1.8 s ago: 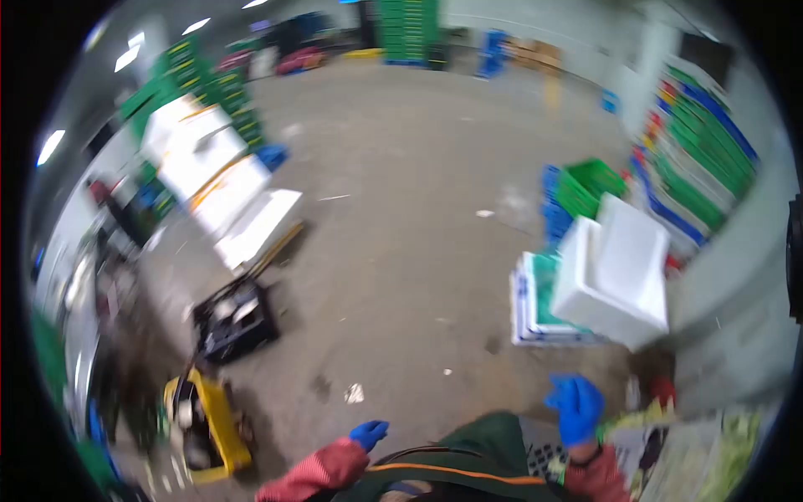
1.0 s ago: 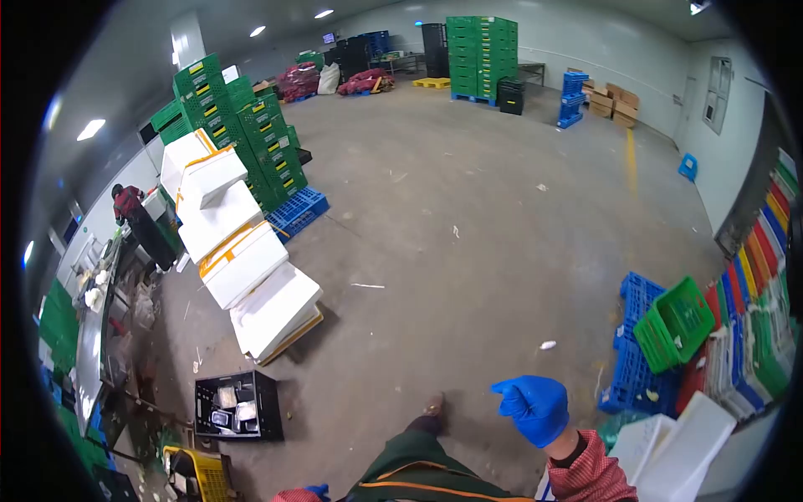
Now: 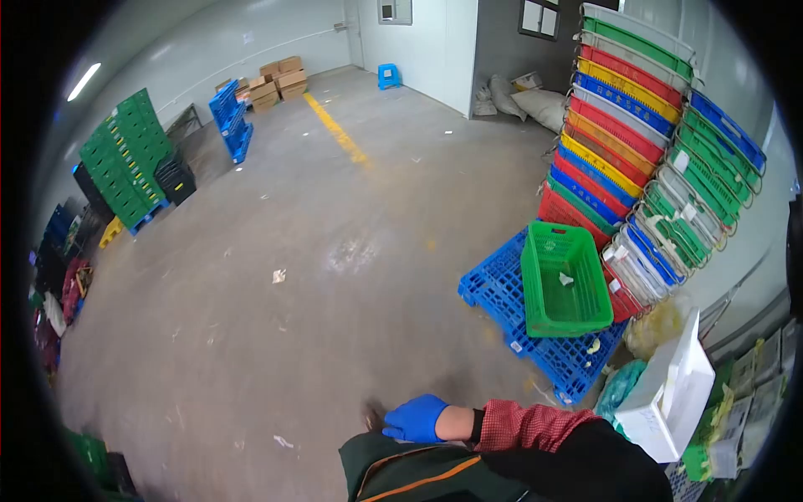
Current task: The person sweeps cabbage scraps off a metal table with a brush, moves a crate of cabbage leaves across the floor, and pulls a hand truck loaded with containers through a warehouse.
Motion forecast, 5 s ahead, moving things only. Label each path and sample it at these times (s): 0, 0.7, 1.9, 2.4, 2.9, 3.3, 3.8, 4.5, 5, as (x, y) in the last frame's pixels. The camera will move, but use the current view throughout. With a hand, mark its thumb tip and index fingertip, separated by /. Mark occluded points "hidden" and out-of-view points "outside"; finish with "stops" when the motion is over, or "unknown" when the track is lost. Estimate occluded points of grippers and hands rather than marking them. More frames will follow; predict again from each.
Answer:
left hand: (333, 489)/(338, 495) (293, 246)/(295, 253) unknown
right hand: (390, 430)/(400, 425) (419, 229)/(428, 238) unknown

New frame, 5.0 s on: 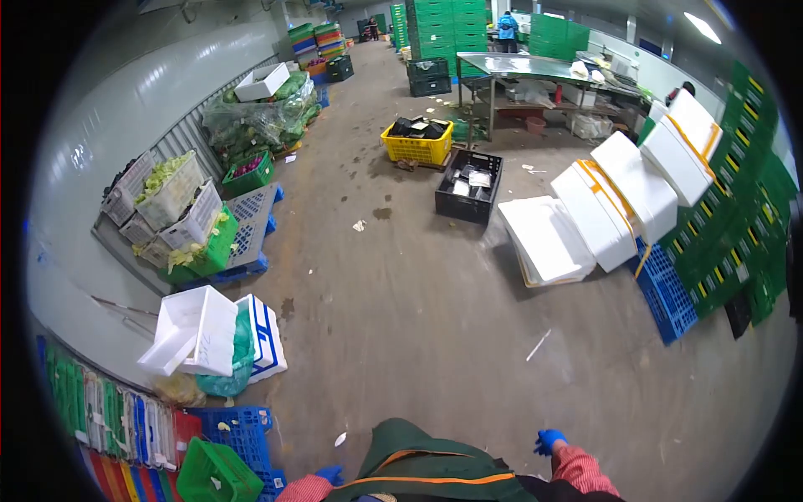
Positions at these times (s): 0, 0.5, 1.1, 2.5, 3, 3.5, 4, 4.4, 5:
rusty metal hand truck: (457, 149) (457, 149) (457, 149) (458, 153) (429, 156) (399, 171) (392, 176) (390, 172) (384, 191)
yellow crate of black food containers: (418, 141) (418, 141) (418, 141) (414, 95) (393, 86) (392, 88) (389, 94) (381, 92) (394, 148)
left hand: (343, 467)/(344, 473) (322, 297)/(322, 305) (337, 207)/(336, 215) (362, 128)/(361, 133) (352, 120)/(350, 125) (387, 90)/(393, 85) (375, 99)/(377, 96) (372, 96)/(374, 94) (361, 66)/(363, 67)
right hand: (536, 435)/(534, 444) (476, 316)/(479, 322) (435, 149)/(436, 156) (470, 84)/(471, 84) (428, 86)/(431, 87) (395, 102)/(395, 105) (376, 128)/(378, 129) (372, 125)/(374, 126) (359, 119)/(361, 123)

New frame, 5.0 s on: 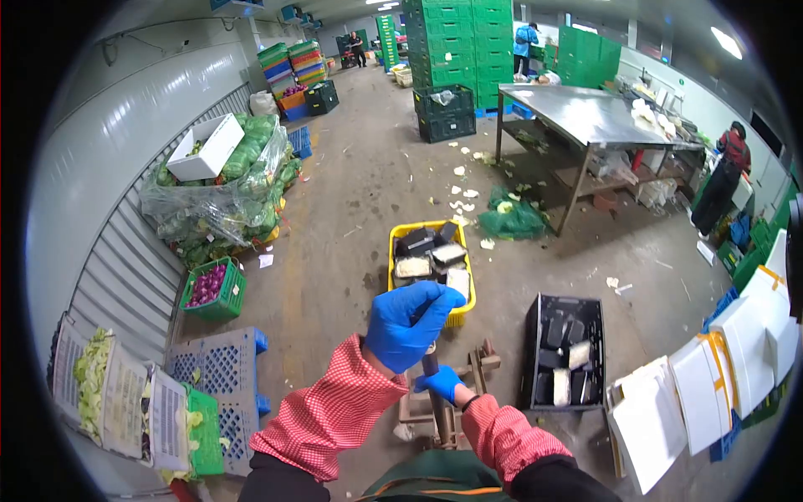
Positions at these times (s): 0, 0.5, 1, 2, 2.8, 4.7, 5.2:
rusty metal hand truck: (447, 412) (490, 478) outside hidden hidden hidden hidden
left hand: (447, 304)/(455, 303) outside outside unknown
right hand: (417, 380)/(420, 382) (450, 493)/(453, 481) outside unknown

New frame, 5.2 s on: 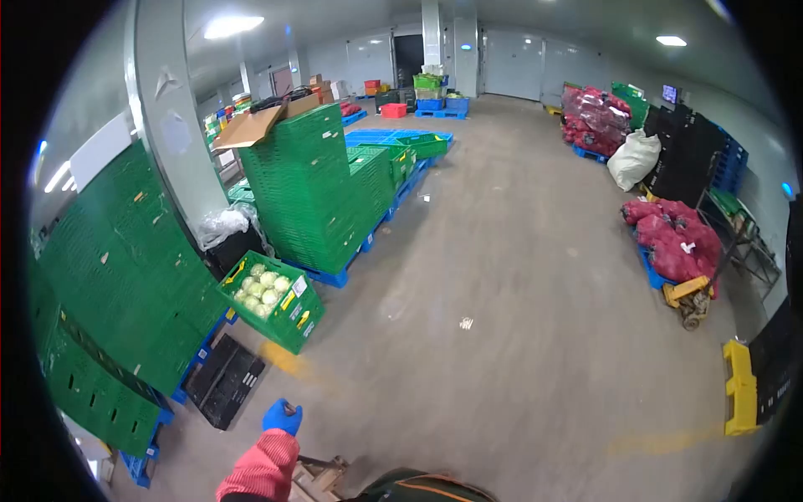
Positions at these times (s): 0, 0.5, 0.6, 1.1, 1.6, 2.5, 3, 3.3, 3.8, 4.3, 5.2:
rusty metal hand truck: (316, 479) (447, 300) (468, 265) (497, 183) (509, 151) (510, 120) (507, 111) (506, 108) (503, 101) (500, 95) (493, 88)
left hand: (302, 410)/(290, 411) (424, 249)/(415, 252) (442, 222)/(435, 225) (475, 161)/(471, 162) (488, 135)/(486, 135) (496, 110)/(494, 110) (494, 103)/(492, 103) (494, 100)/(493, 100) (492, 95)/(491, 95) (491, 91)/(490, 91) (487, 86)/(486, 86)
right hand: outside/(549, 498) (592, 343)/(595, 344) (589, 270)/(589, 271) (580, 233)/(582, 237) (563, 159)/(563, 162) (549, 133)/(551, 136) (543, 126)/(545, 129) (542, 121)/(543, 123) (531, 111)/(532, 113) (526, 107)/(527, 108) (511, 97)/(511, 98)

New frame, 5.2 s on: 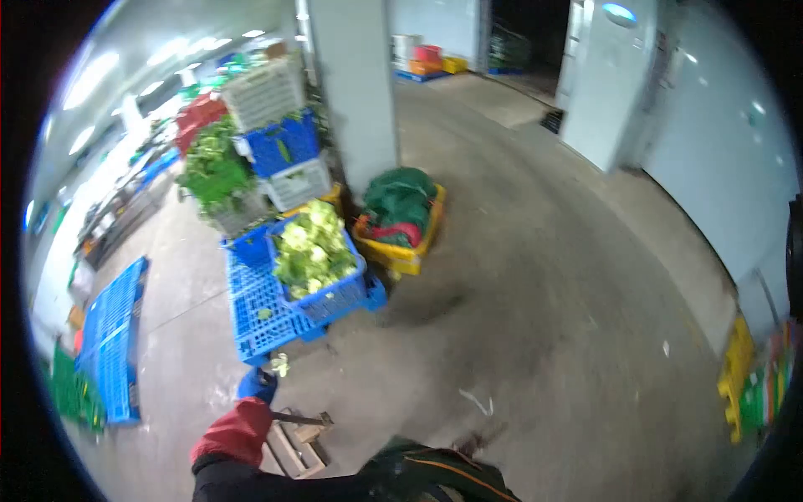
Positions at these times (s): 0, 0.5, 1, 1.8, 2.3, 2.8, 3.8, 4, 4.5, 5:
rusty metal hand truck: (297, 442) (441, 290) (484, 177) (506, 111) (481, 89) (448, 75) (390, 70) (382, 66) (360, 60) (345, 58)
left hand: (277, 374)/(267, 375) (437, 254)/(426, 260) unknown
right hand: (522, 486)/(523, 484) (602, 280)/(602, 282) unknown

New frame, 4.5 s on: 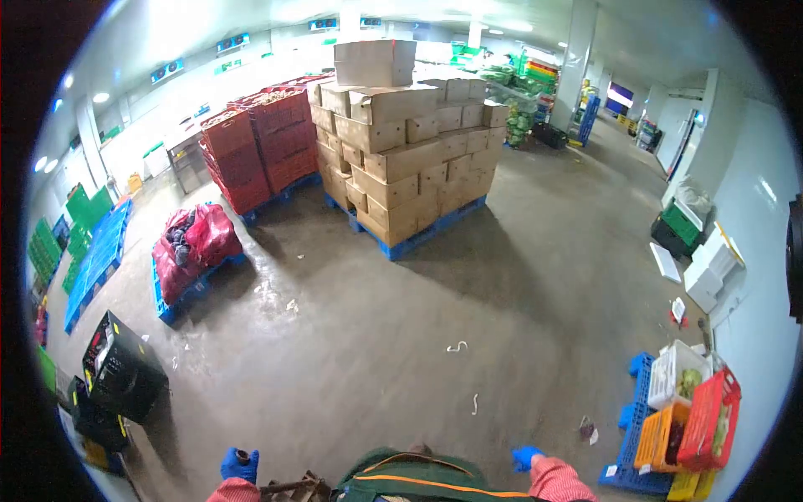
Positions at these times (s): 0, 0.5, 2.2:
rusty metal hand truck: (295, 489) (377, 345) hidden
left hand: (255, 454)/(243, 458) (364, 343)/(348, 351) unknown
right hand: (513, 468)/(516, 461) (541, 343)/(542, 341) unknown

